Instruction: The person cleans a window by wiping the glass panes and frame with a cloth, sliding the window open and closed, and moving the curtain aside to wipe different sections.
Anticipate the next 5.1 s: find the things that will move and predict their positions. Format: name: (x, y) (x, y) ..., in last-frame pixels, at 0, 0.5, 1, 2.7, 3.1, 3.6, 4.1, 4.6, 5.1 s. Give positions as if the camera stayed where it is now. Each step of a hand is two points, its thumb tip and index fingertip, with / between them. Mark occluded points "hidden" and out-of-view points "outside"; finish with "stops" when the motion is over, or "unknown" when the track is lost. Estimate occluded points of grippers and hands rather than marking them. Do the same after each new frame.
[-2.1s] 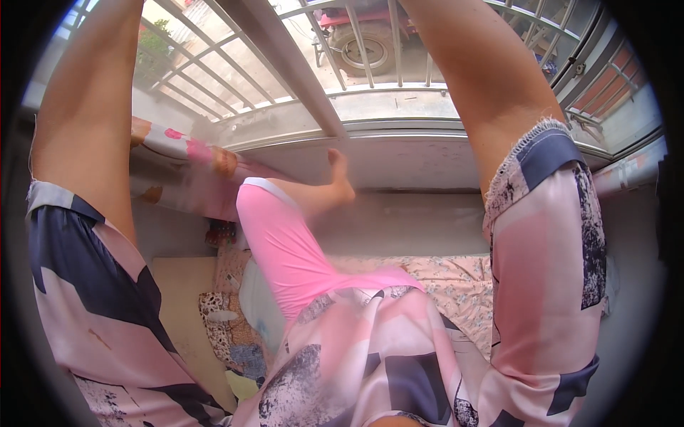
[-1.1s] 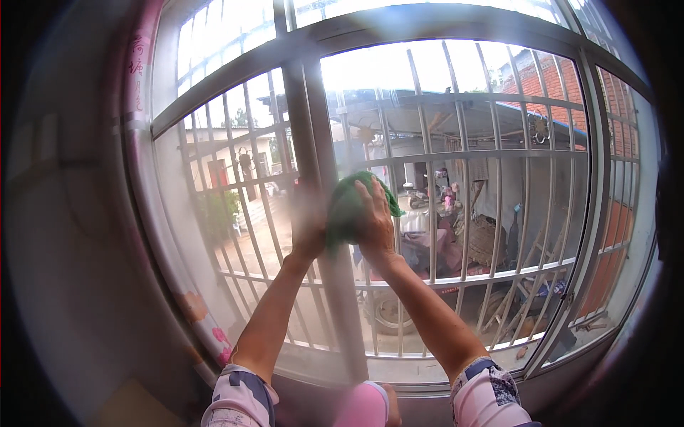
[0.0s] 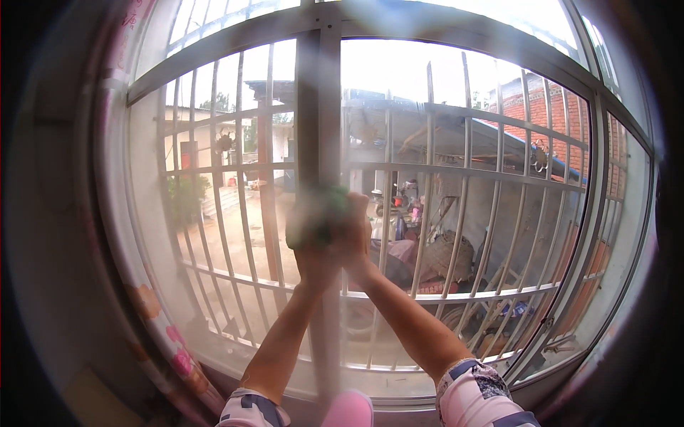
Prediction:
green cleaning cloth: (321, 213) (314, 58) (332, 201) (346, 40) (533, 38) (591, 57) outside (295, 9) (441, 2)
left hand: (345, 239)/(326, 214) (346, 245)/(318, 211) (341, 243)/(318, 211) (300, 241)/(278, 213) (287, 248)/(265, 221) (311, 247)/(285, 217) (307, 252)/(279, 221) (300, 247)/(275, 218) (297, 247)/(272, 216)
right hand: (335, 208)/(344, 192) (347, 51)/(351, 43) (352, 183)/(353, 164) (367, 23)/(369, 18) (513, 42)/(511, 34) (583, 55)/(588, 46) (417, 8)/outside (289, 7)/outside (455, 9)/(460, 7)

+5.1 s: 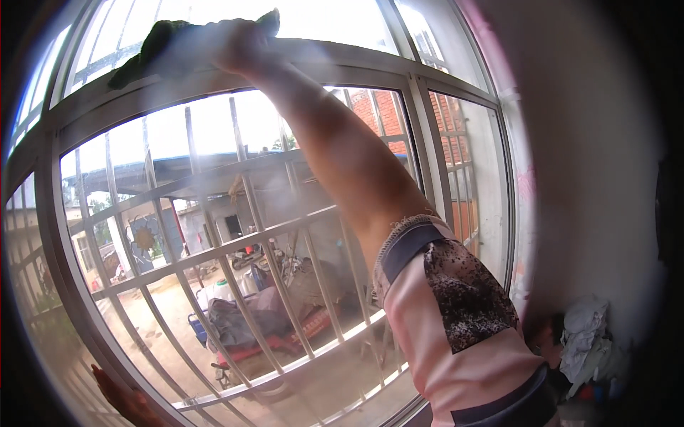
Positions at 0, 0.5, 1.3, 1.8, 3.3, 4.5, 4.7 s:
green cleaning cloth: (182, 45) (389, 45) (293, 34) (94, 75) outside outside outside
left hand: (136, 391)/(101, 369) (132, 379)/(107, 363) (150, 386)/(112, 365) (144, 386)/(109, 366) (292, 425)/(310, 423) outside outside
right hand: (196, 47)/(210, 41) (402, 56)/(406, 57) (314, 31)/(319, 32) (87, 81)/(91, 73) outside/(317, 408) outside outside

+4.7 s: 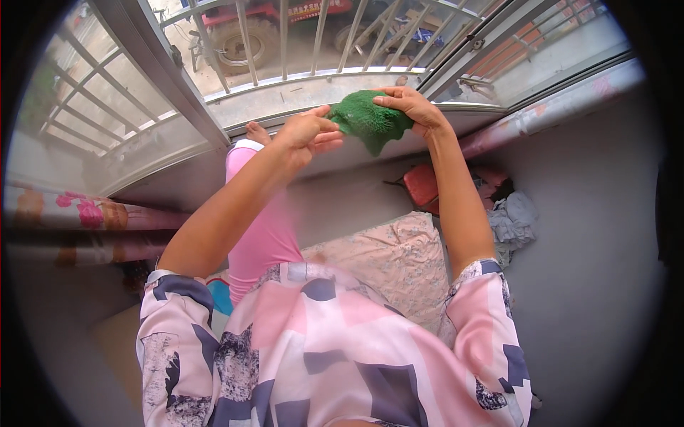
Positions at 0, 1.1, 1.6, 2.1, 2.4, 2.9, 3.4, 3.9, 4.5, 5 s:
green cleaning cloth: (369, 117) (388, 63) (393, 52) (353, 94) (420, 96) (490, 30) hidden hidden hidden hidden
left hand: (335, 123)/(328, 110) (365, 25)/(356, 13) (343, 9)/(357, 36) (358, 59)/(366, 58) (393, 126)/(397, 120) outside unknown
right hand: (375, 102)/(363, 97) (424, 43)/(429, 33) (422, 15)/(414, 9) (402, 109)/(393, 95) (424, 95)/(402, 90) (505, 31)/(498, 24) unknown

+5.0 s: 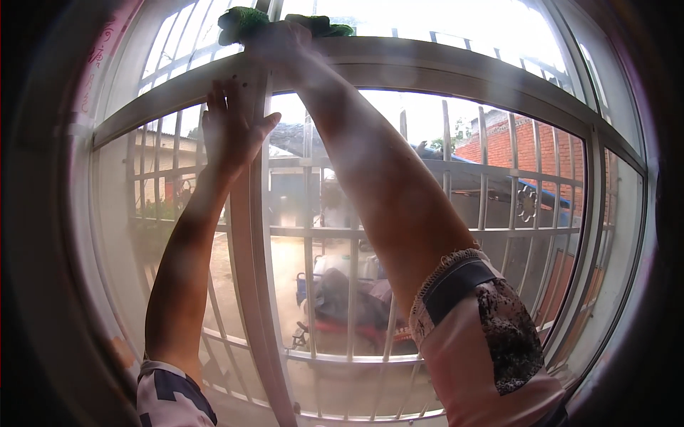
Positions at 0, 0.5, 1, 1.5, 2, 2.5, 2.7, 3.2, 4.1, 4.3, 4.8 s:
green cleaning cloth: (267, 26) (277, 33) (343, 29) (499, 45) (359, 44) (563, 83) (588, 96) (572, 78) (533, 350) (512, 395) outside
left hand: (280, 114)/(237, 76) (269, 116)/(232, 79) (294, 75)/(287, 36) (288, 64)/(293, 39) (276, 64)/(279, 44) (245, 70)/(245, 49) (257, 75)/(255, 52) (275, 65)/(263, 49) (493, 328)/(515, 346) (494, 381)/(502, 384) (425, 425)/outside
right hand: (246, 47)/(260, 39) (253, 57)/(275, 38) (317, 40)/(334, 34) (483, 44)/(483, 47) (349, 50)/(352, 42) (549, 91)/(554, 82) (573, 96)/(574, 91) (575, 76)/(576, 80) (580, 315)/(555, 313) (550, 361)/(536, 357) outside/(446, 425)

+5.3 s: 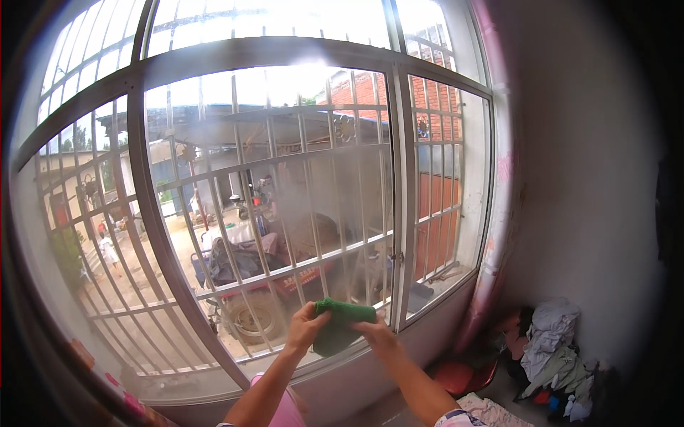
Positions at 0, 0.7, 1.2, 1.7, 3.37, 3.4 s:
green cleaning cloth: (340, 325) (328, 330) (360, 339) (326, 146) (308, 70) (314, 71)
left hand: (328, 309)/(327, 307) (316, 309)/(322, 305) (268, 317)/(262, 311) (173, 212)/(173, 194) (179, 120)/(177, 98) (183, 114)/(180, 92)
right hand: (356, 321)/(351, 312) (359, 320)/(359, 310) (367, 331)/(361, 325) (316, 144)/(327, 138) (293, 83)/(300, 63) (302, 81)/(309, 62)

